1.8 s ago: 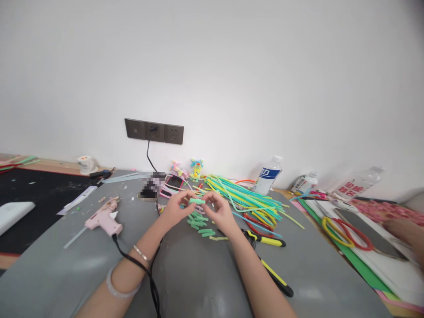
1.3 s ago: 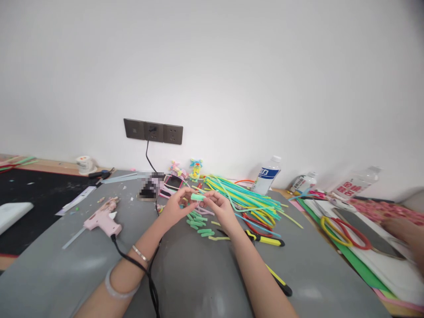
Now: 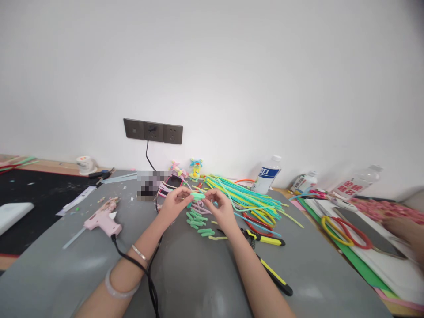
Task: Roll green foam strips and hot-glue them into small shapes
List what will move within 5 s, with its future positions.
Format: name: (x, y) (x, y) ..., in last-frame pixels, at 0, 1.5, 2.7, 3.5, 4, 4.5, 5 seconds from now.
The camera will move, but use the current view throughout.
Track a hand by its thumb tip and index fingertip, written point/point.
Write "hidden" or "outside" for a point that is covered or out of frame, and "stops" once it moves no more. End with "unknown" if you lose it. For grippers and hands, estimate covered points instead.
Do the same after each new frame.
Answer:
green rolled strip bundle: (197, 195) (206, 188) (208, 188) (196, 195) (197, 197) (198, 198) (192, 192)
left hand: (195, 197)/(191, 196) (192, 191)/(186, 203) (183, 185)/(180, 197) (196, 199)/(194, 195) (197, 201)/(195, 196) (197, 203)/(196, 195) (193, 195)/(190, 190)
right hand: (203, 198)/(206, 198) (212, 191)/(213, 195) (213, 192)/(216, 192) (203, 200)/(206, 191) (201, 201)/(202, 196) (202, 201)/(203, 197) (223, 188)/(225, 199)

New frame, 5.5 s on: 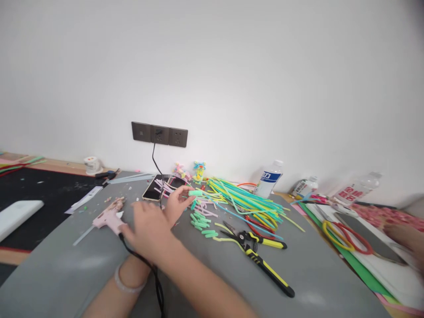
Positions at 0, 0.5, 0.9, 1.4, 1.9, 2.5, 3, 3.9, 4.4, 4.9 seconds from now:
pink hot glue gun: (109, 217) (106, 215) (173, 178) (233, 199) (221, 206) (221, 207) (223, 206) (227, 204) (230, 203) (224, 207)
right hand: (121, 229)/(130, 211) (109, 235)/(119, 202) (168, 195)/(165, 183) (230, 206)/(221, 207) (219, 214)/(214, 219) (219, 213)/(214, 220) (221, 212)/(214, 218) (224, 210)/(215, 213) (226, 209)/(217, 212) (221, 214)/(212, 217)

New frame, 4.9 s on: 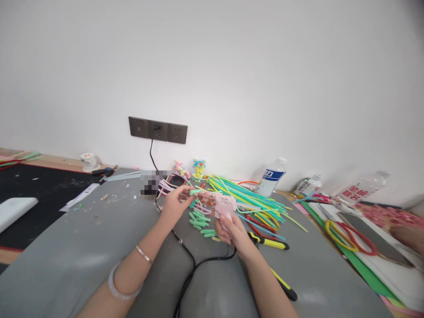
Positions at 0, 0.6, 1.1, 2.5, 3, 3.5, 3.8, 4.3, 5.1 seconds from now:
pink hot glue gun: (224, 206) (225, 206) (226, 205) (243, 187) (110, 213) (112, 223) stops
green rolled strip bundle: (196, 192) (194, 191) (194, 191) (196, 193) (203, 206) (198, 198) (198, 196) (198, 197) (204, 206)
small green rolled strip: (207, 231) (207, 231) (207, 231) (207, 231) (207, 231) (207, 231) (207, 231) (207, 229) (218, 208)
left hand: (195, 196)/(195, 191) (194, 195)/(193, 191) (195, 195)/(192, 191) (196, 196)/(193, 193) (203, 209)/(201, 205) (199, 199)/(195, 197) (197, 199)/(195, 196) (197, 199)/(196, 196) (204, 209)/(203, 204)
right hand: (220, 213)/(211, 216) (220, 212)/(212, 217) (222, 210)/(215, 216) (244, 193)/(233, 200) (111, 234)/(125, 200) (172, 215)/(171, 221) (202, 218)/(207, 225) (206, 229)/(206, 230) (218, 204)/(217, 206)

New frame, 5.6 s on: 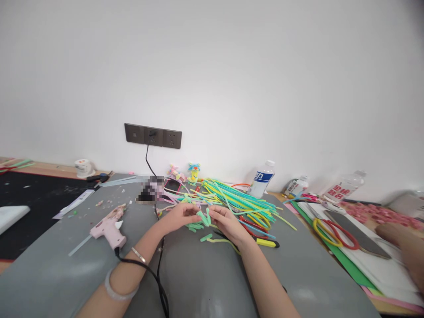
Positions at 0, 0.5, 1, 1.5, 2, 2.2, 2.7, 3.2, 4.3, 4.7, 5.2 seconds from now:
green rolled strip bundle: (202, 217) (202, 218) (202, 218) (202, 216) (202, 215) (202, 215) (203, 211) (201, 208) stops
small green rolled strip: (208, 216) (208, 217) (206, 217) (206, 217) (205, 216) (204, 215) (204, 210) (202, 206) stops
left hand: (203, 218)/(202, 217) (204, 220)/(203, 219) (205, 220)/(203, 218) (204, 218)/(201, 215) (203, 217)/(201, 214) (203, 217)/(201, 214) (202, 213)/(200, 209) (199, 210)/(201, 205) stops
right hand: (209, 211)/(209, 216) (208, 212)/(209, 217) (207, 212)/(207, 216) (206, 211)/(207, 216) (205, 210)/(207, 214) (204, 210)/(207, 213) (210, 204)/(208, 210) (205, 209)/(203, 206) (205, 210)/(205, 204) (205, 211)/(204, 205) (206, 210)/(205, 208)

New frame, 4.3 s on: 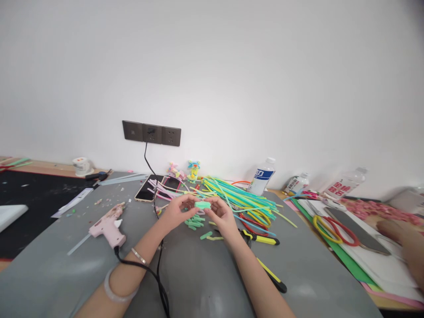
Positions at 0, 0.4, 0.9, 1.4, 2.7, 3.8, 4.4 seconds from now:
right hand: (205, 208)/(205, 202) (205, 209)/(204, 203) (205, 208)/(205, 206) (205, 209)/(206, 204) (203, 213)/(206, 210) (127, 240)/(126, 232) (96, 241)/(121, 207)

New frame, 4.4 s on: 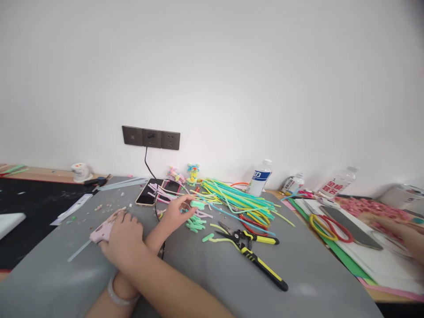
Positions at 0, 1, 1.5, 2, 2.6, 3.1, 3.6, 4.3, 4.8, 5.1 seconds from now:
pink hot glue gun: (104, 230) (108, 227) (164, 211) (226, 193) (215, 206) (213, 205) (214, 204) (217, 204) (219, 203) (222, 201)
green rolled strip bundle: (197, 205) (197, 205) (194, 201) (191, 198) (188, 195) stops
small green rolled strip: (198, 204) (198, 205) (195, 201) (192, 197) (188, 194) stops
left hand: (195, 207)/(195, 203) (196, 208)/(196, 204) (193, 203)/(195, 203) (190, 200)/(190, 196) (189, 198)/(189, 194) stops
right hand: (97, 247)/(122, 212) (114, 247)/(123, 225) unknown

